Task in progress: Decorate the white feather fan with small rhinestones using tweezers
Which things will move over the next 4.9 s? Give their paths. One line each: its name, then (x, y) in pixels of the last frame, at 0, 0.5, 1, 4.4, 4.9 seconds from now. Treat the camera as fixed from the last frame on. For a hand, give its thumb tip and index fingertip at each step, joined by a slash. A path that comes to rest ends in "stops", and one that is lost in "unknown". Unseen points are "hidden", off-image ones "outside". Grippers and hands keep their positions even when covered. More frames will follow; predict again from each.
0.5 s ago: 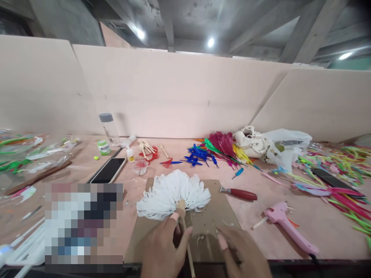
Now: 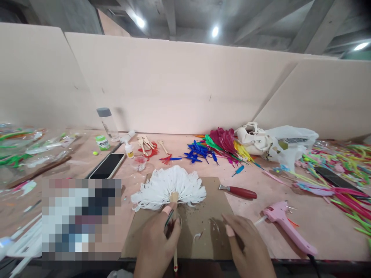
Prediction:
white feather fan with wooden handle: (172, 193) (165, 190) (161, 191) (184, 189) (184, 189)
metal tweezers: (169, 219) (159, 217) (152, 218) (147, 220) (147, 220)
left hand: (176, 217)/(176, 205) (166, 212)/(167, 205) (164, 212)/(167, 203) (143, 162)/(143, 157) (146, 158)/(145, 153)
right hand: (226, 226)/(217, 216) (212, 216)/(201, 210) (208, 217)/(192, 228) unknown

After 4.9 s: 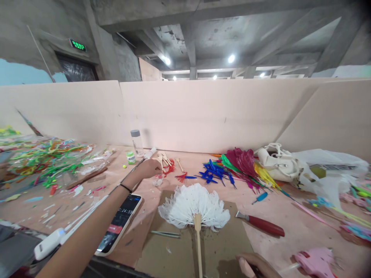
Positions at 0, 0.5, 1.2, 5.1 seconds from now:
left hand: (166, 173)/(165, 168) (217, 227)/(215, 230) (226, 243)/(232, 250) (243, 276)/(250, 277)

